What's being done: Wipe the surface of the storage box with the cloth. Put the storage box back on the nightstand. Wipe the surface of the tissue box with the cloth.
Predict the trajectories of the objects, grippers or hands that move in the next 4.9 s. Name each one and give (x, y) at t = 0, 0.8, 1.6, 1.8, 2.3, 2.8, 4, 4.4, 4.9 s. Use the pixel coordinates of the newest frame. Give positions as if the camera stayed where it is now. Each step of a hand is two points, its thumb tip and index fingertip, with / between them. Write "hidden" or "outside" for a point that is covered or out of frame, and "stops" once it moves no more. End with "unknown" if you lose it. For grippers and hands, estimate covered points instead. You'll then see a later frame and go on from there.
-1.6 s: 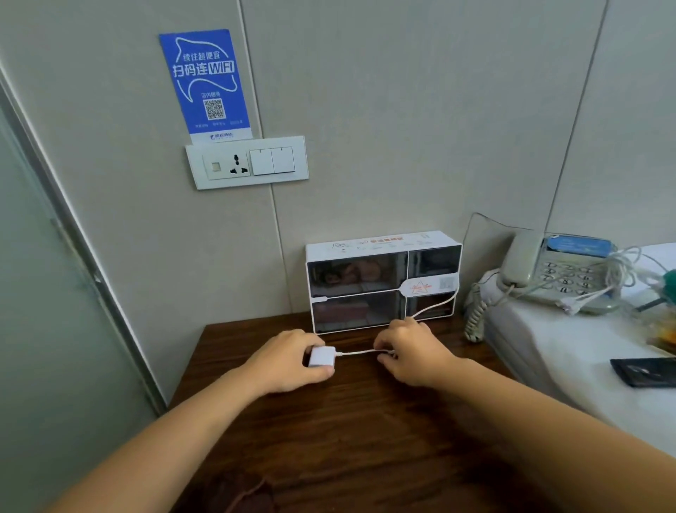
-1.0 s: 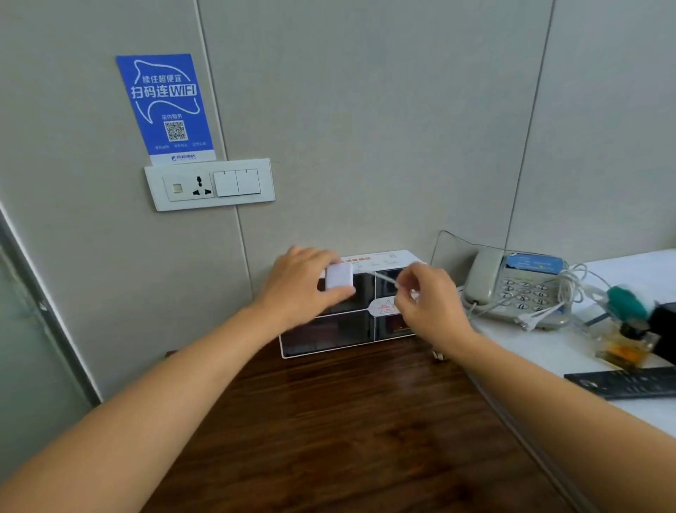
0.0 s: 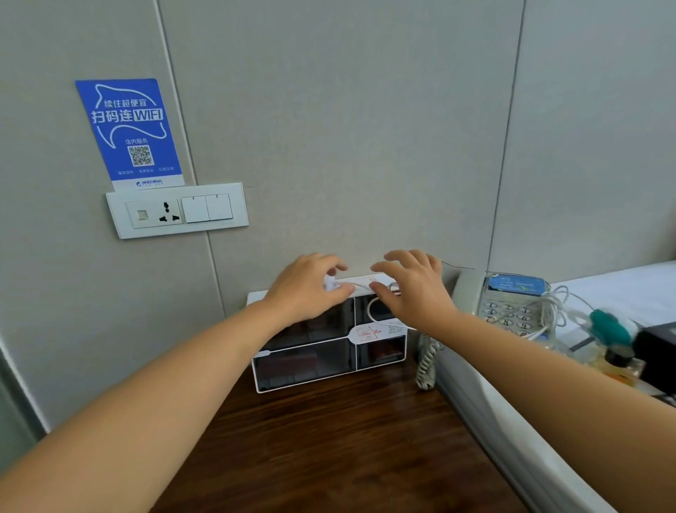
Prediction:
black tissue box: (659, 354) (659, 354) (659, 354) outside outside (630, 416) outside outside outside
brown cloth: outside outside outside outside outside outside outside (240, 512) (330, 440)
left hand: (354, 286)/(346, 268) (377, 347)/(383, 328) outside outside outside (539, 492)/(517, 358) outside outside outside
right hand: (375, 287)/(375, 272) (410, 347)/(413, 320) outside outside outside outside/(589, 347) outside/(339, 506) outside outside/(272, 491)

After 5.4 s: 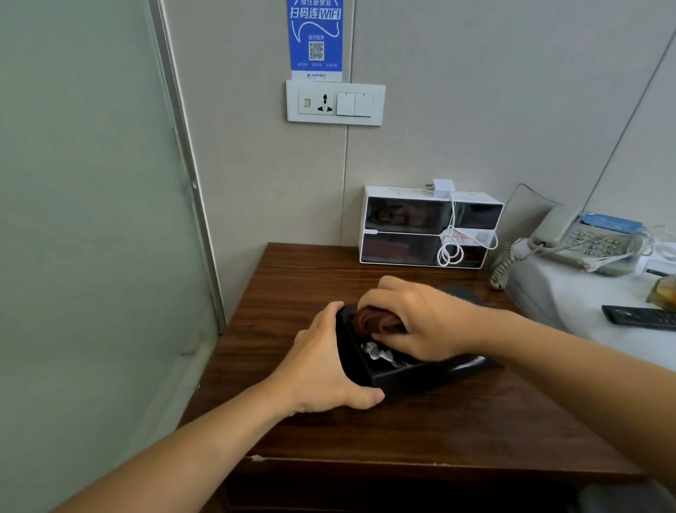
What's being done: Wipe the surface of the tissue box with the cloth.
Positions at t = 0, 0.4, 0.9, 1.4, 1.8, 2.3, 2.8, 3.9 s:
black tissue box: (407, 365) (408, 367) (406, 369) (408, 368) (411, 360) (407, 351) (411, 354) (418, 345)
brown cloth: (377, 323) (375, 332) (373, 333) (369, 330) (366, 324) (366, 309) (393, 315) (485, 324)
right hand: (376, 340)/(360, 317) (378, 350)/(361, 330) (373, 344)/(353, 323) (362, 336)/(350, 320) (358, 332)/(347, 318) (355, 315)/(351, 302) (379, 318)/(374, 304) (467, 323)/(468, 308)

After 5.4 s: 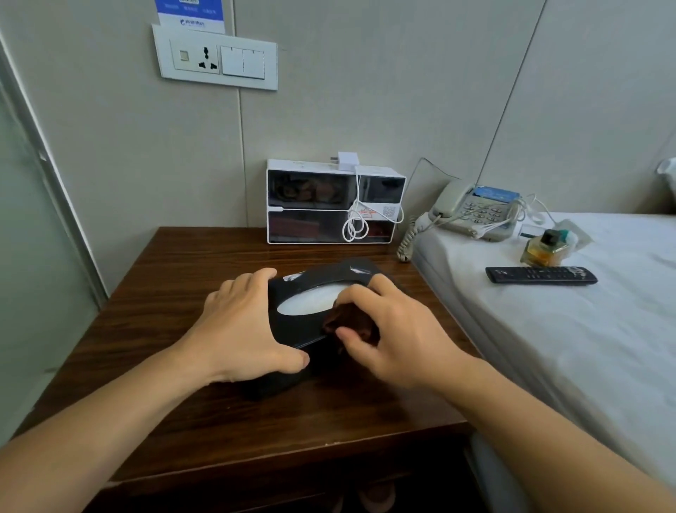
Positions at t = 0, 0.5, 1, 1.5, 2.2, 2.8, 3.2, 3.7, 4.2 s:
brown cloth: (351, 322) (379, 302) (384, 289) (353, 255) (370, 259) (311, 251) (289, 258) (293, 268) (281, 273)
left hand: (312, 362)/(279, 266) (313, 359)/(276, 266) (313, 357)/(272, 263) (313, 355)/(270, 258) (316, 353)/(273, 254) (316, 353)/(255, 240) stops
right hand: (338, 335)/(336, 306) (367, 311)/(368, 285) (373, 290)/(374, 274) (346, 260)/(338, 248) (360, 269)/(354, 259) (299, 257)/(299, 251) (279, 265)/(274, 255) (273, 274)/(264, 254) (262, 283)/(254, 266)

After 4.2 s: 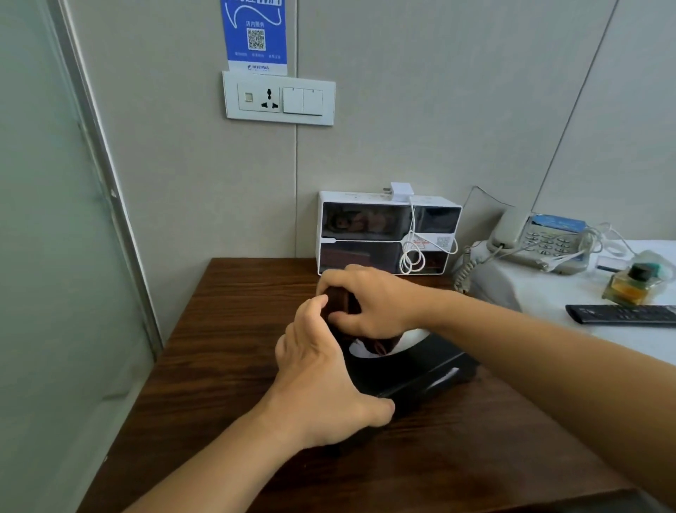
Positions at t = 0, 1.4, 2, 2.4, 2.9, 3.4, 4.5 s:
black tissue box: (399, 368) (401, 365) (402, 348) (387, 360) (390, 371) (377, 351) (359, 344)
brown cloth: (349, 311) (415, 300) (502, 296) (476, 304) (459, 309) (451, 296) (411, 299)
left hand: (398, 402)/(332, 283) (396, 413)/(344, 308) (406, 393)/(346, 300) (396, 353)/(367, 318) (414, 368)/(428, 303) (382, 387)/(404, 316) (367, 380)/(388, 299)
right hand: (330, 322)/(320, 304) (409, 311)/(401, 283) (479, 288)/(492, 260) (465, 299)/(466, 265) (452, 307)/(463, 271) (446, 285)/(453, 258) (405, 304)/(403, 282)

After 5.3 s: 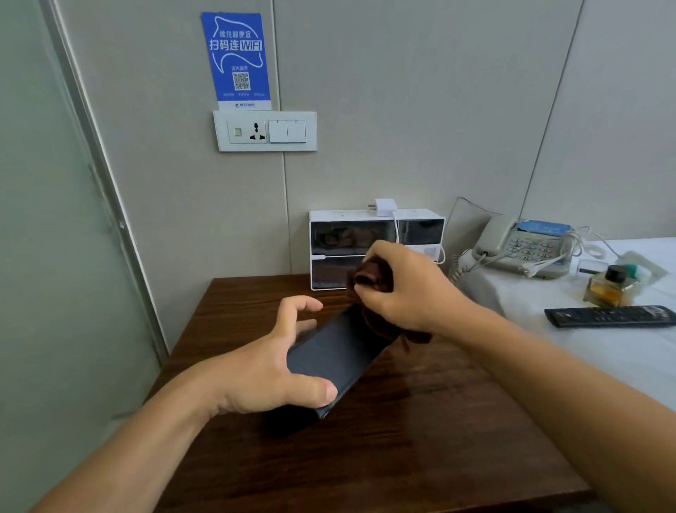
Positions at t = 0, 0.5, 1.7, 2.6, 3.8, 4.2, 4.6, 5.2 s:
black tissue box: (333, 356) (315, 355) (360, 352) (330, 377) (348, 364) (342, 367) (341, 353) (330, 354)
brown cloth: (377, 294) (358, 322) (459, 337) (425, 349) (426, 321) (418, 319) (427, 336) (416, 356)
left hand: (337, 397)/(328, 305) (323, 381)/(322, 305) (395, 356)/(404, 290) (374, 408)/(398, 315) (349, 355)/(351, 300) (370, 382)/(364, 300) (365, 371)/(361, 296) (356, 365)/(359, 304)
right hand: (356, 288)/(365, 272) (346, 328)/(349, 305) (444, 318)/(453, 312) (409, 337)/(415, 310) (414, 318)/(422, 279) (402, 321)/(409, 288) (409, 333)/(408, 314) (389, 359)/(386, 334)

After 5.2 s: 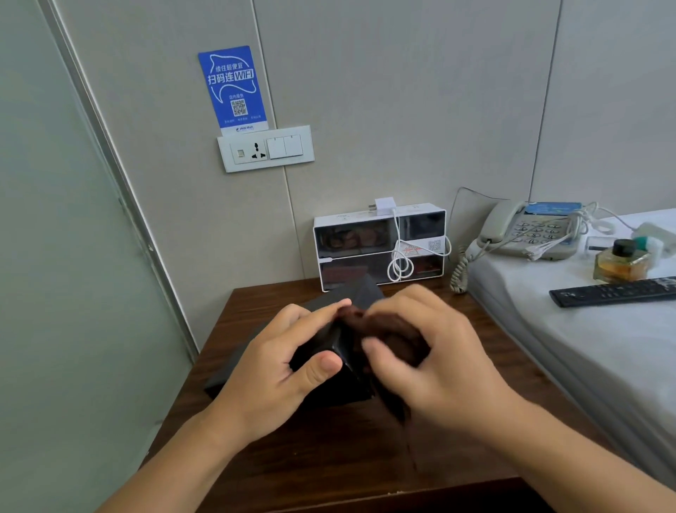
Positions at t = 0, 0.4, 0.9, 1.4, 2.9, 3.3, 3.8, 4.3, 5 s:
black tissue box: (315, 344) (315, 343) (317, 350) (316, 365) (318, 392) (308, 381) (300, 372) (302, 375) (306, 386)
brown cloth: (391, 341) (389, 334) (400, 313) (414, 329) (374, 349) (335, 333) (331, 352) (339, 366) (338, 372)
left hand: (333, 351)/(342, 298) (334, 344)/(342, 295) (333, 353)/(338, 298) (341, 378)/(344, 316) (313, 414)/(318, 341) (301, 395)/(298, 327) (292, 389)/(301, 334) (298, 397)/(307, 337) (303, 407)/(311, 341)
right hand: (367, 344)/(363, 322) (371, 336)/(369, 318) (384, 309)/(387, 297) (398, 317)/(401, 309) (359, 359)/(363, 321) (330, 344)/(324, 317) (324, 367)/(309, 335) (327, 377)/(314, 350) (326, 382)/(315, 358)

